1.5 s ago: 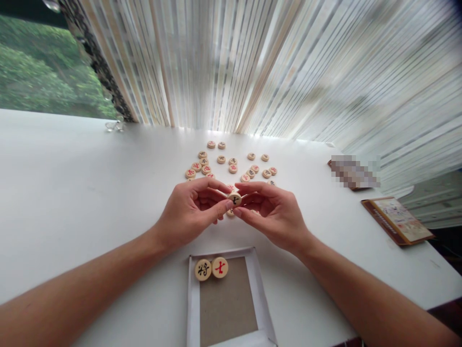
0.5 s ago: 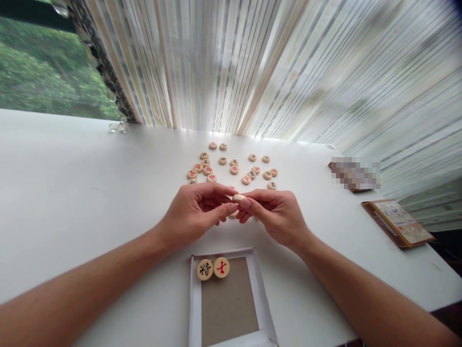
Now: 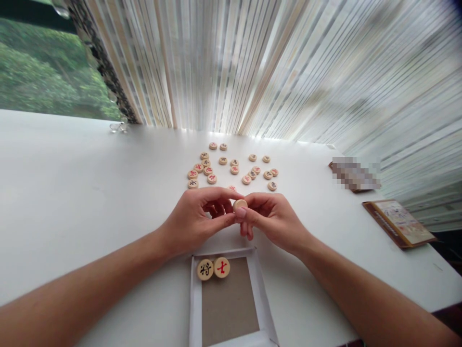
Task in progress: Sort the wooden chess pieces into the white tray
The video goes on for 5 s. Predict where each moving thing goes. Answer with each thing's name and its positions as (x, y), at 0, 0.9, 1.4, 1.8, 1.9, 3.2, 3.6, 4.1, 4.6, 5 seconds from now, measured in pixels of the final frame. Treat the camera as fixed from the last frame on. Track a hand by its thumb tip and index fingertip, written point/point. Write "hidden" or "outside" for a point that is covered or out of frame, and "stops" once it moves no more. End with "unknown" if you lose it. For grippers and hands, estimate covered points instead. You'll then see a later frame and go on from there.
left hand: (244, 216)/(245, 203) (247, 217)/(245, 207) (246, 219)/(249, 212) (246, 219)/(247, 208) (247, 220)/(248, 209) (242, 213)/(237, 206) (241, 209)/(237, 205) (242, 214)/(232, 211) (242, 213)/(232, 217) (239, 202)/(241, 203)
right hand: (231, 217)/(237, 221) (235, 213)/(243, 225) (232, 217)/(245, 227) (234, 225)/(245, 227) (236, 222)/(244, 228) (240, 215)/(239, 216) (248, 204)/(239, 211) (234, 219)/(242, 217) (244, 207)/(242, 216) (239, 211)/(236, 198)

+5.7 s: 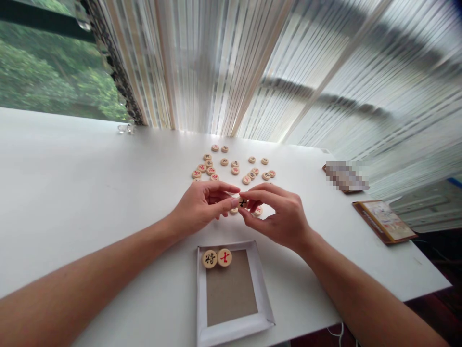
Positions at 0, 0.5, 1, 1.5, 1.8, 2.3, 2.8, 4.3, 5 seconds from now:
round wooden chess piece with black 士: (244, 202) (256, 229) (240, 257) (238, 257) stops
left hand: (242, 202)/(241, 193) (236, 195)/(239, 196) (236, 198)/(239, 197) (235, 198)/(239, 197) (235, 198)/(239, 197) (235, 198)/(239, 197) (236, 198)/(239, 197) (203, 168)/(205, 178) (207, 171)/(208, 182)
right hand: (241, 207)/(238, 200) (257, 240)/(257, 230) (245, 264)/(237, 259) (243, 262)/(237, 256) (240, 262)/(236, 257) (239, 270)/(235, 268) (240, 271)/(235, 270) (257, 162)/(254, 165) (224, 151)/(226, 148)

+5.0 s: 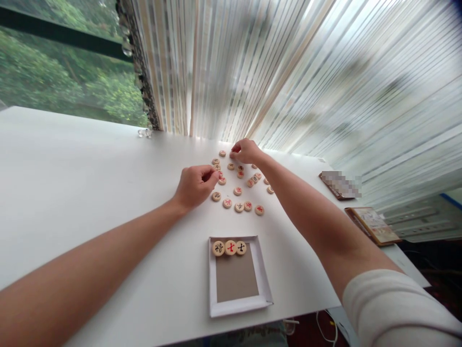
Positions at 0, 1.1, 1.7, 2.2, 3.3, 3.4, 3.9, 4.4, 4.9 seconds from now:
round wooden chess piece with black 士: (232, 155) (244, 194) (244, 195) (245, 195) (241, 198) (243, 196) (245, 194) (246, 194) (247, 201)
left hand: (218, 173)/(218, 183) (242, 197)/(243, 194) (242, 198)/(243, 196) (246, 200)/(244, 198) (250, 202)/(245, 199) (249, 201)/(245, 198) (245, 198)/(244, 191) (247, 206)/(246, 194) (247, 210)/(246, 206)
right hand: (231, 156)/(232, 153) (243, 198)/(242, 192) (244, 197)/(243, 191) (243, 202)/(246, 196) (242, 202)/(243, 199) (242, 201)/(244, 198) (246, 195)/(243, 188) (242, 205)/(243, 193) (240, 209)/(246, 203)

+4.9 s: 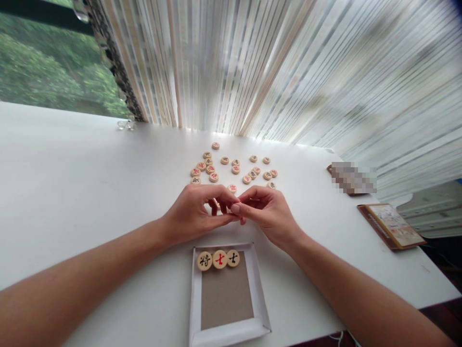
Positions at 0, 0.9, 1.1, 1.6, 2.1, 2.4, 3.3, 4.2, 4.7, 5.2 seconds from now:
left hand: (238, 214)/(238, 209) (240, 216)/(236, 204) (242, 217)/(239, 206) (240, 214)/(236, 202) (240, 208)/(239, 194) (238, 205)/(236, 191) (237, 206)/(237, 190) (238, 214)/(242, 196) (238, 215)/(242, 201) (239, 216)/(240, 204)
right hand: (228, 215)/(238, 205) (228, 219)/(231, 210) (230, 213)/(231, 210) (233, 208)/(228, 206) (233, 209)/(228, 199) (233, 210)/(236, 191) (232, 211)/(234, 192) (231, 205)/(236, 214) (236, 200)/(239, 216) (226, 219)/(240, 221)

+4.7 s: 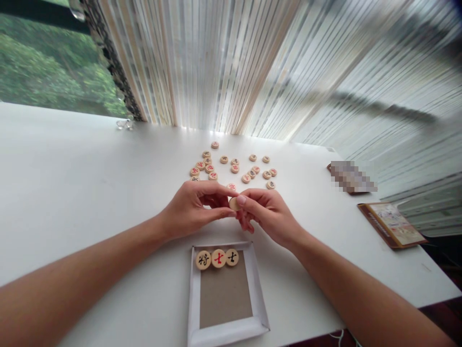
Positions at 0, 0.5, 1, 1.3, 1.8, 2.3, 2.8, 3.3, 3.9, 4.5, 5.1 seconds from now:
round wooden chess piece with black 士: (235, 204) (235, 206) (234, 205) (236, 206) (235, 204) (236, 200) (235, 202) (240, 215) (238, 257) (234, 257) (233, 257)
left hand: (237, 214)/(240, 200) (238, 215)/(239, 203) (239, 215)/(239, 203) (239, 216)/(239, 202) (238, 215)/(238, 199) (236, 208)/(234, 200) (227, 204)/(234, 202) (224, 203)/(234, 200) (218, 197)/(231, 195) stops
right hand: (234, 199)/(237, 215) (224, 218)/(238, 220) (229, 205)/(239, 221) (231, 205)/(240, 222) (232, 209)/(239, 220) (228, 211)/(233, 209) (229, 214)/(230, 199) (236, 229)/(242, 218) (239, 268)/(243, 257) (235, 266)/(239, 257) (233, 268)/(238, 256)

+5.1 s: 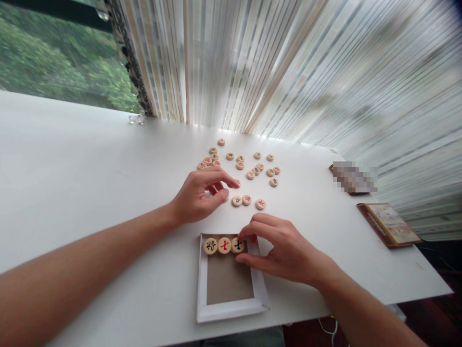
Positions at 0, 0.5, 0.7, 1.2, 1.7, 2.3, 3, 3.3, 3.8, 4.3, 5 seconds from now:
left hand: (228, 192)/(239, 191) (225, 186)/(234, 179) (219, 175)/(220, 177) (215, 169)/(200, 182) (216, 169)/(200, 181) (217, 170)/(203, 183) (216, 170)/(202, 183) (216, 170)/(203, 183) (216, 170)/(203, 183) (214, 165)/(201, 180) (205, 153)/(202, 170)
right hand: (238, 254)/(243, 244) (257, 210)/(261, 210) (257, 178)/(260, 184) (269, 170)/(270, 180) (271, 168)/(268, 180) (271, 167)/(268, 180) (271, 167)/(268, 180) (272, 167)/(267, 179) (272, 166)/(267, 178) (274, 163)/(268, 177) (270, 164)/(267, 173)

